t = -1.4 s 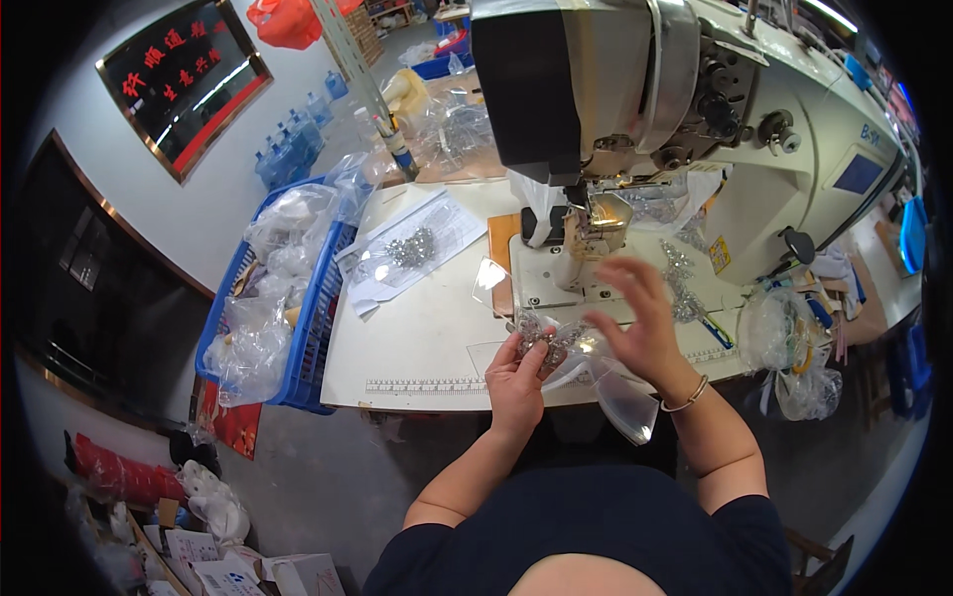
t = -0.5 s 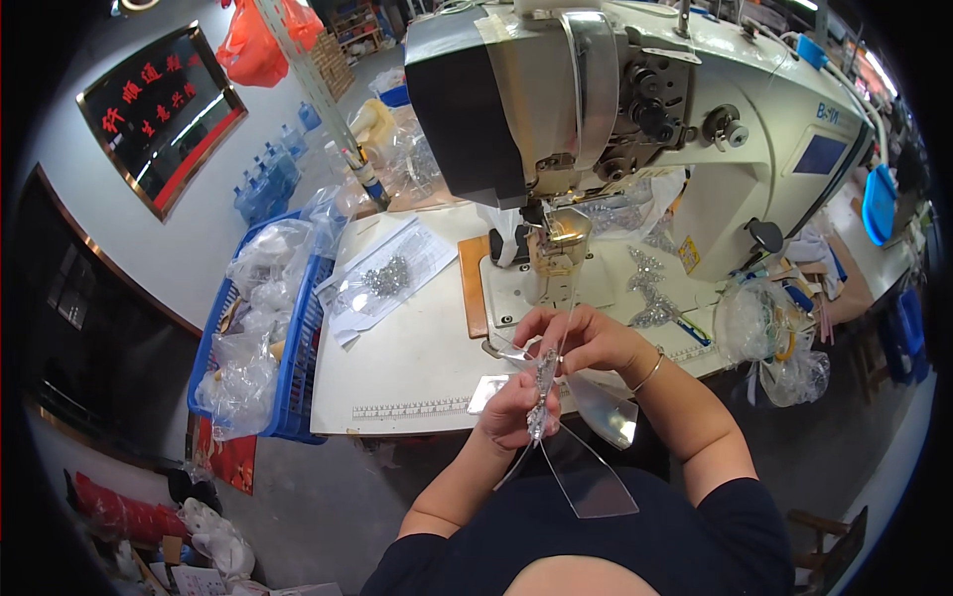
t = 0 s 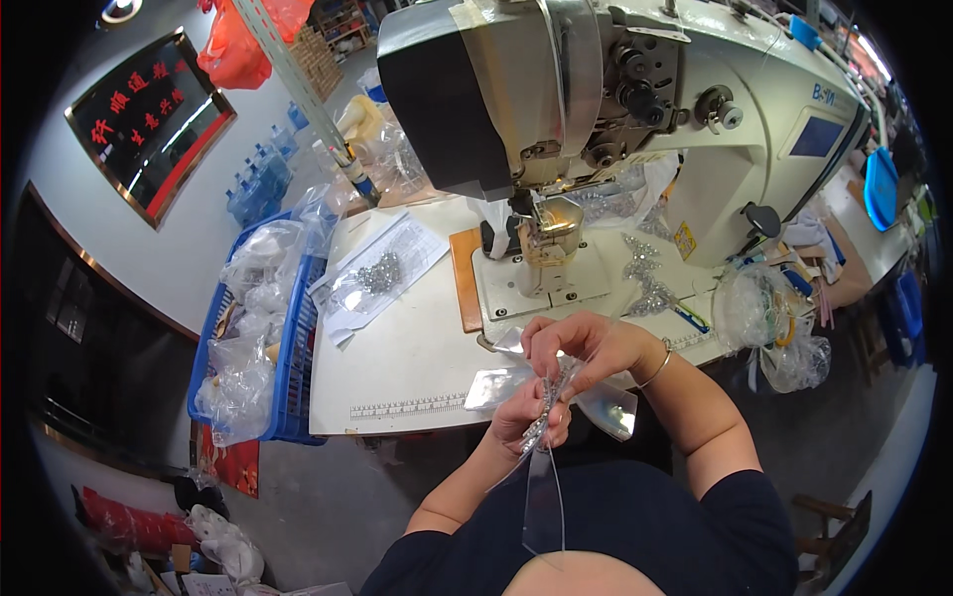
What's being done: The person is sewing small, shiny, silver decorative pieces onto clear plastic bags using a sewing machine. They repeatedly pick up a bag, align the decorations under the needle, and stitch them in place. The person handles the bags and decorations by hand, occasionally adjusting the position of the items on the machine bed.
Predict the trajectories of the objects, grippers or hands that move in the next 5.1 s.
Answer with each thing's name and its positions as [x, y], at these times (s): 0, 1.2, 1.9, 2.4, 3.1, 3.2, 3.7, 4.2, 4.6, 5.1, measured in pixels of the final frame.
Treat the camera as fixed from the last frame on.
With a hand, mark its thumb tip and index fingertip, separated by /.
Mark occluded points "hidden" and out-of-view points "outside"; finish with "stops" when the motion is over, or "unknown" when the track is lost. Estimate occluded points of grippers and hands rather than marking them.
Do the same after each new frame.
clear plastic piece with silver rhinestone decoration: [542, 410] [540, 269] [540, 253] [540, 241] [539, 242] [538, 241] [541, 240] [537, 239] [539, 241] [525, 311]
small thread snips: [691, 316] [691, 316] [691, 316] [691, 316] [691, 316] [691, 316] [691, 316] [691, 316] [691, 316] [670, 311]
left hand: [530, 406]/[563, 388] [525, 268]/[524, 244] [519, 236]/[521, 224] [511, 225]/[517, 210] [509, 226]/[516, 205] [511, 226]/[517, 206] [512, 224]/[518, 207] [508, 221]/[512, 198] [510, 232]/[516, 218] [511, 304]/[517, 291]
right hand: [567, 400]/[564, 378] [557, 258]/[571, 250] [554, 229]/[566, 228] [547, 209]/[550, 210] [555, 212]/[557, 220] [557, 213]/[558, 222] [557, 209]/[557, 217] [553, 211]/[551, 208] [563, 218]/[564, 220] [665, 322]/[667, 298]

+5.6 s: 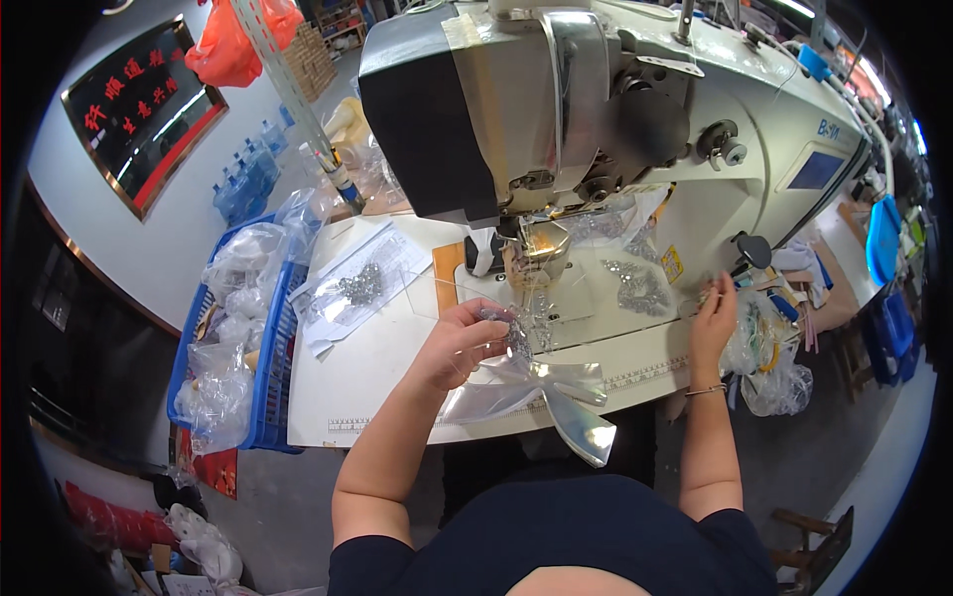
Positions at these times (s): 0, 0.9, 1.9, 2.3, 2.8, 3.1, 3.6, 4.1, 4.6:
clear plastic piece with silver rhinestone decoration: [514, 334] [518, 332] [523, 388] [524, 384] [522, 387] [502, 363] [520, 375] [526, 370] [527, 365]
small thread snips: [706, 295] [553, 320] [559, 373] [547, 371] [546, 372] [547, 368] [557, 361] [550, 365] [532, 368]
left hand: [500, 327]/[507, 315] [499, 327]/[507, 310] [517, 412]/[528, 409] [521, 409]/[532, 407] [519, 406]/[528, 402] [501, 365]/[501, 329] [517, 395]/[519, 361] [515, 362]/[519, 356] [523, 348]/[526, 346]
right hand: [711, 288]/[716, 271] [550, 323]/[555, 311] [569, 392]/[569, 375] [557, 390]/[560, 374] [554, 388]/[555, 373] [537, 382]/[540, 338] [544, 391]/[543, 342] [564, 383]/[561, 354] [551, 379]/[553, 371]

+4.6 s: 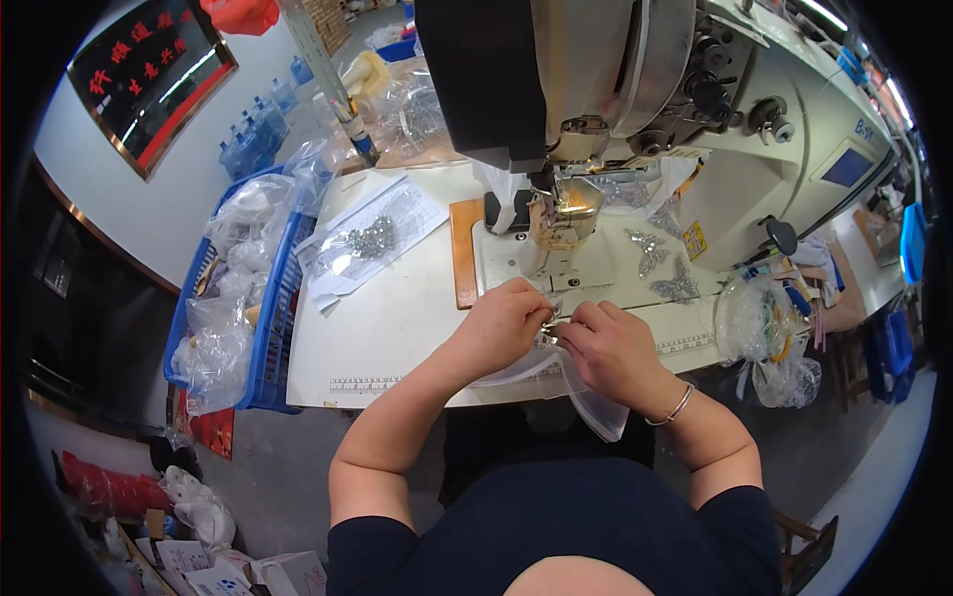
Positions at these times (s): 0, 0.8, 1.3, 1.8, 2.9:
clear plastic piece with silver rhinestone decoration: [546, 329] [549, 337] [547, 338] [546, 337] [280, 271]
small thread snips: [558, 331] [564, 337] [561, 333] [559, 332] [692, 321]
left hand: [544, 312]/[546, 309] [540, 325]/[542, 316] [538, 325]/[539, 316] [536, 324]/[538, 316] [262, 277]/[265, 272]
right hand: [571, 345]/[574, 337] [593, 356]/[585, 342] [582, 349]/[575, 337] [577, 348]/[574, 333] [689, 323]/[693, 311]

